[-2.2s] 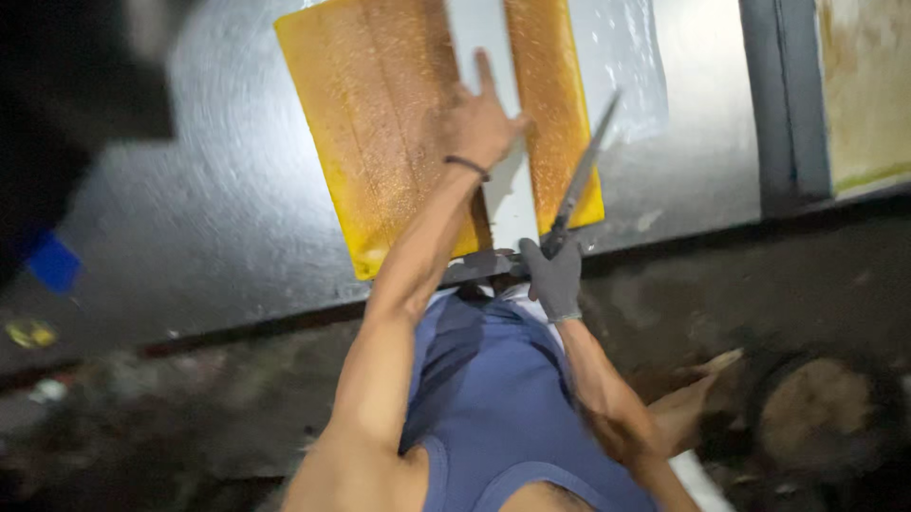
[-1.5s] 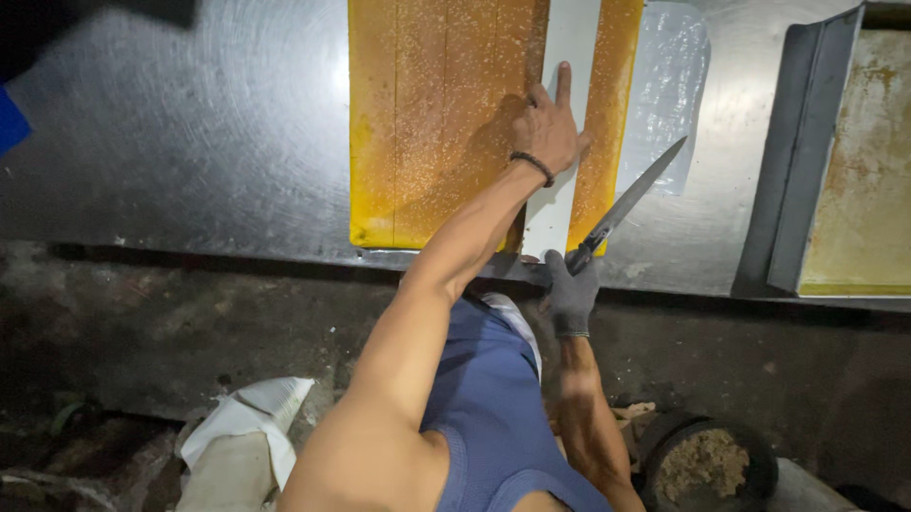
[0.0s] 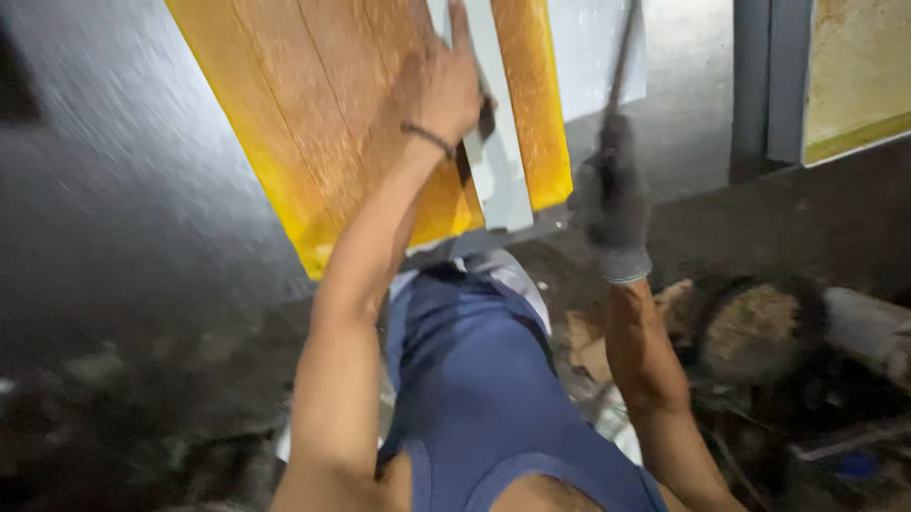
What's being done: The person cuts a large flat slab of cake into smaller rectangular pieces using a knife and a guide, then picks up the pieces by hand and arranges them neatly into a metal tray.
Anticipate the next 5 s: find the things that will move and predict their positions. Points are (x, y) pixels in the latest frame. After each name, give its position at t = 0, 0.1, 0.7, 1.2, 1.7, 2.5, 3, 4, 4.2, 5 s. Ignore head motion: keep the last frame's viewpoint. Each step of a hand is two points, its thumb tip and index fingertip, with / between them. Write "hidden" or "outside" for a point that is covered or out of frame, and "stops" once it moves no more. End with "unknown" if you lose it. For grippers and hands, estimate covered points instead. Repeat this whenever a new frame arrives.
orange sesame cake slab: (363, 78) (363, 78) (363, 78) (363, 78) (363, 78) (363, 78) (363, 78) (363, 78) (387, 46) (396, 34)
long white cutting guide: (477, 85) (487, 73) (477, 16) (493, 26) (508, 40) (482, 80) (473, 96) (476, 58) stops
long knife with black handle: (619, 85) (559, 68) outside outside (484, 21) (489, 152) (494, 213) (538, 200) (556, 96) (515, 143)
white plastic liner sheet: (595, 57) (595, 57) (595, 57) (595, 57) (595, 57) (595, 57) (595, 57) (595, 57) (563, 37) (589, 84)
left hand: (483, 97)/(447, 6) (493, 112)/(453, 1) (436, 101)/(440, 8) (430, 93)/(437, 7) (429, 86)/outside (422, 84)/outside (404, 80)/outside (412, 97)/(371, 14) (286, 66)/(229, 34) outside
right hand: (587, 172)/(609, 128) (554, 146)/(572, 100) (475, 54)/(493, 5) (477, 41)/outside (481, 94)/(491, 56) (492, 199)/(495, 169) (498, 257)/(500, 226) (521, 265)/(530, 248) (534, 169)/(538, 147) (474, 209)/(521, 167)

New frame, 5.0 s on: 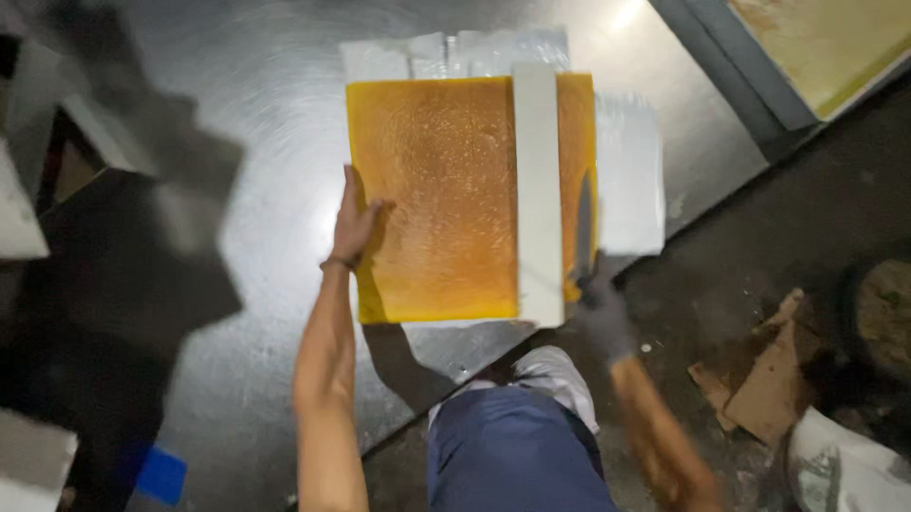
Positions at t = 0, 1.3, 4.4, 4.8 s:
orange sesame cake slab: (470, 196) (482, 170) stops
long white cutting guide: (538, 192) (392, 250) (434, 240) (410, 217)
long knife with black handle: (584, 242) (508, 280) (494, 246) (446, 191)
white plastic liner sheet: (629, 178) (568, 261) stops
left hand: (379, 200)/(344, 164) (411, 221)/(350, 187) unknown
right hand: (567, 307)/(596, 259) (493, 336)/(499, 321) (497, 305)/(506, 299) (469, 259)/(462, 221)

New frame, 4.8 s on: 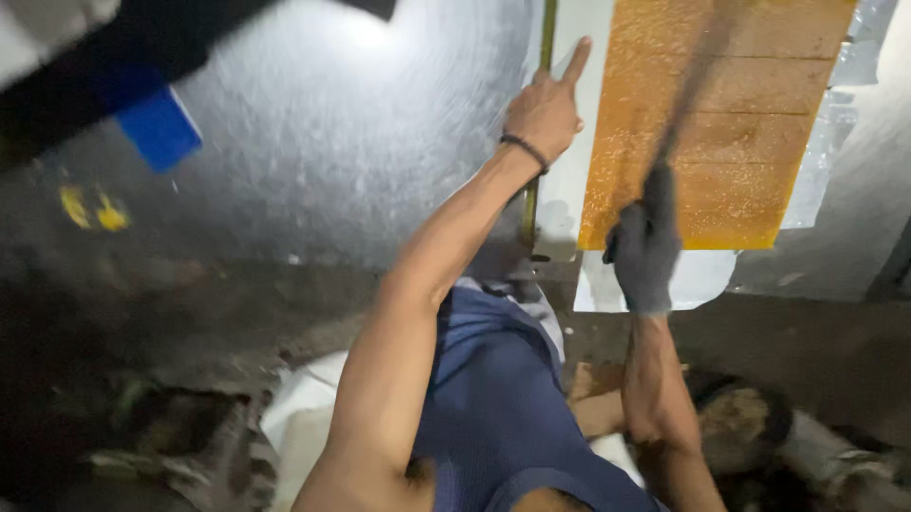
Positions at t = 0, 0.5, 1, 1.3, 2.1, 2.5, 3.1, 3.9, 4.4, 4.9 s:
long white cutting guide: (576, 107) (562, 68) (572, 83) (564, 80) (549, 80) (545, 70) (522, 65) (500, 79) (500, 65) (501, 85)
long knife with black handle: (676, 128) (597, 10) (613, 14) (619, 19) (613, 51) (597, 82) (570, 171) (549, 208) (519, 222) (563, 221)
left hand: (572, 121)/(583, 36) (566, 148)/(569, 26) (562, 151)/(579, 33) (549, 139)/(576, 28) (523, 97)/(572, 16) (532, 118)/outside (517, 91)/outside (510, 81)/outside (500, 61)/outside (520, 84)/outside
right hand: (630, 212)/(654, 170) (589, 68)/(611, 26) (592, 69)/(621, 29) (595, 79)/(623, 35) (586, 118)/(600, 87) (574, 155)/(579, 131) (557, 214)/(571, 177) (540, 266)/(548, 232) (508, 283)/(521, 247) (543, 283)/(549, 276)

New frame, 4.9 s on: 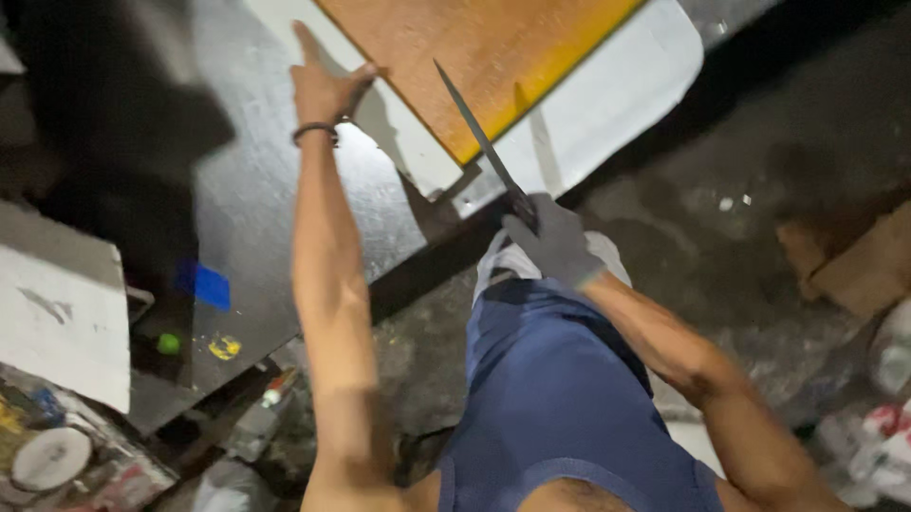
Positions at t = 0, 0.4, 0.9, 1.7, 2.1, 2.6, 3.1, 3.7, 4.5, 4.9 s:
long white cutting guide: (363, 92) (357, 94) (356, 59) (350, 45) (353, 42) (386, 49) (389, 59) (353, 60) (332, 57) (341, 56)
long knife with black handle: (488, 154) (462, 117) (478, 78) (469, 64) (472, 60) (461, 55) (447, 63) (330, 3) outside outside
left hand: (374, 75)/(286, 19) (377, 62)/(281, 41) (397, 25)/(294, 11) (392, 11)/outside (391, 9)/outside outside outside (402, 89)/(304, 28) (385, 104)/(292, 31) (373, 99)/(303, 28)
right hand: (508, 227)/(526, 208) (457, 195)/(478, 172) (475, 167)/(488, 161) (472, 155)/(484, 148) (473, 153)/(483, 141) (463, 147)/(477, 139) (450, 151)/(466, 139) (391, 73)/(361, 20) (330, 44)/outside (337, 40)/outside

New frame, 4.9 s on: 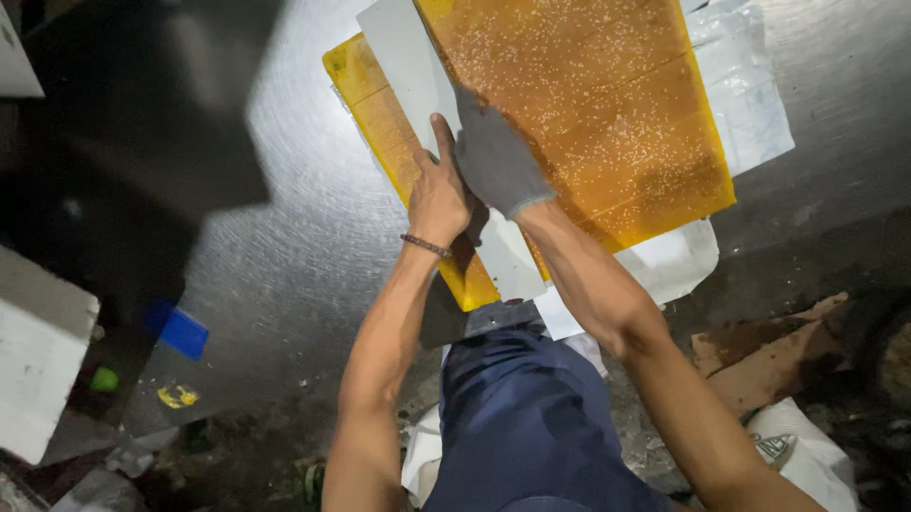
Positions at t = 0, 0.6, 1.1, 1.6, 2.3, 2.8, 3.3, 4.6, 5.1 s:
long white cutting guide: (453, 149) (456, 139) (458, 137) (458, 142) (459, 164) (452, 175) (446, 169) (484, 147) (475, 143)
long knife with black handle: (454, 78) (473, 104) (490, 124) (527, 208) (543, 285) (538, 283) (533, 293) (586, 196) (569, 191)
left hand: (466, 191)/(430, 119) (445, 177)/(433, 100) (457, 175)/(432, 88) (471, 177)/(427, 83) (461, 174)/(422, 86) (454, 164)/(426, 122) (443, 159)/(418, 112) (524, 131)/(442, 89) (519, 123)/(440, 85)
right hand: (467, 144)/(474, 96) (483, 163)/(488, 116) (498, 181)/(501, 151) (534, 250)/(537, 206) (547, 314)/(548, 272) (556, 329)/(553, 296) (550, 350)/(548, 317) (545, 264)/(556, 264) (536, 258)/(548, 258)

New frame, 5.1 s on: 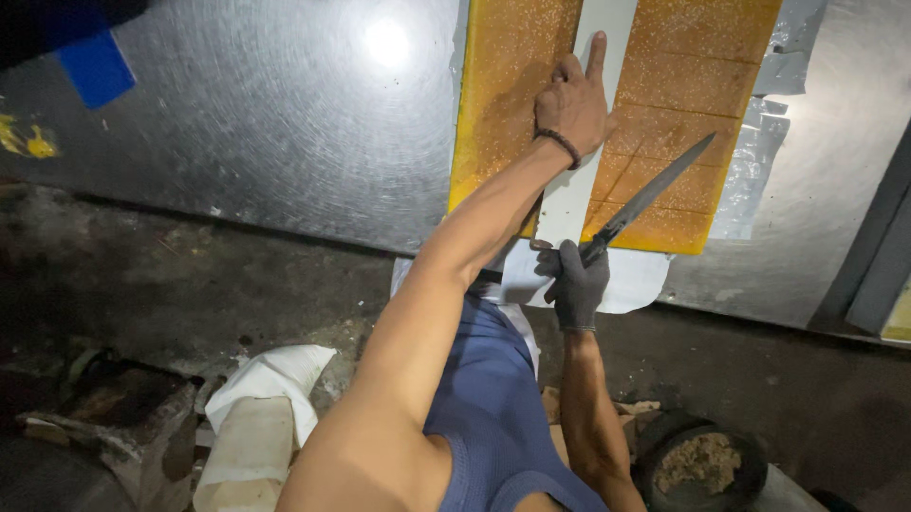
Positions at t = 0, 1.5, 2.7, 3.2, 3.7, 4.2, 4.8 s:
long white cutting guide: (587, 107) (590, 110) (580, 113) (583, 108) (599, 119) (580, 136) (570, 122)
long knife with black handle: (641, 203) (645, 81) (655, 87) (661, 78) (643, 158) (621, 212) (586, 278)
left hand: (617, 121)/(593, 32) (568, 136)/(593, 62) (551, 132)/(595, 67) (551, 122)/(597, 60) (583, 157)/(617, 57) (578, 149)/(619, 56) (563, 147)/(595, 56)
right hand: (568, 241)/(571, 249) (620, 137)/(652, 102) (630, 123)/(658, 88) (628, 136)/(652, 111) (618, 208)/(634, 178) (599, 251)/(618, 223) (573, 320)/(584, 287)

